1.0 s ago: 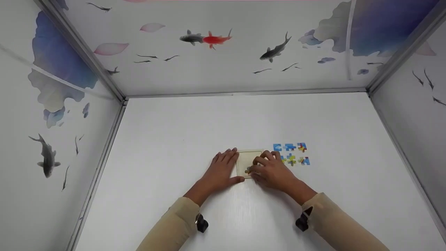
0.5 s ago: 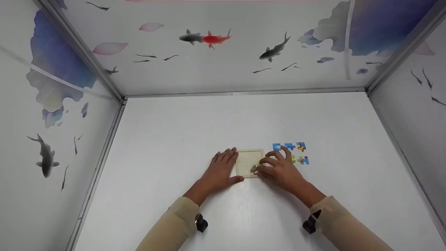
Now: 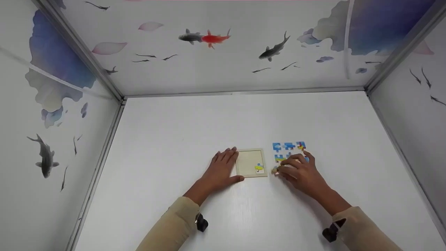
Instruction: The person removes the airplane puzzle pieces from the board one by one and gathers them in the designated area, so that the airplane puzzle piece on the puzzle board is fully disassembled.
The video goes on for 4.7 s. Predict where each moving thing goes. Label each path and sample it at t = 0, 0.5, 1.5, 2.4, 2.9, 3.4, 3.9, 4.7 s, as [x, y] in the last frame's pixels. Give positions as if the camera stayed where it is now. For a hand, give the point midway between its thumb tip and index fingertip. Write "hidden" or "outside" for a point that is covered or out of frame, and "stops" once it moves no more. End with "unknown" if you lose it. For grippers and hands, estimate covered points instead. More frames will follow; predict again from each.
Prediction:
multicolored puzzle piece with orange markings: [275, 171] [289, 173] stops
right hand: [281, 173] [295, 176] [295, 176] [295, 177] [295, 177] [291, 174] [271, 168] [260, 168]

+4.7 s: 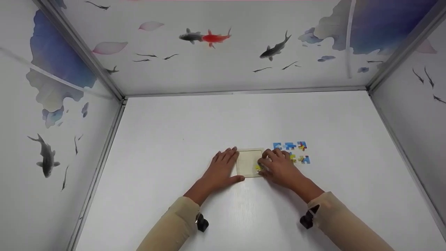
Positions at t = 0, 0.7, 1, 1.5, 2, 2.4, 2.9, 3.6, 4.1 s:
yellow, white and blue corner puzzle piece: [259, 168] [259, 168] [259, 168] [258, 168] [259, 169] [259, 167] [268, 166] [298, 169] [304, 170]
right hand: [261, 168] [261, 169] [262, 169] [260, 169] [261, 174] [264, 172] [274, 172] [301, 172] [310, 175]

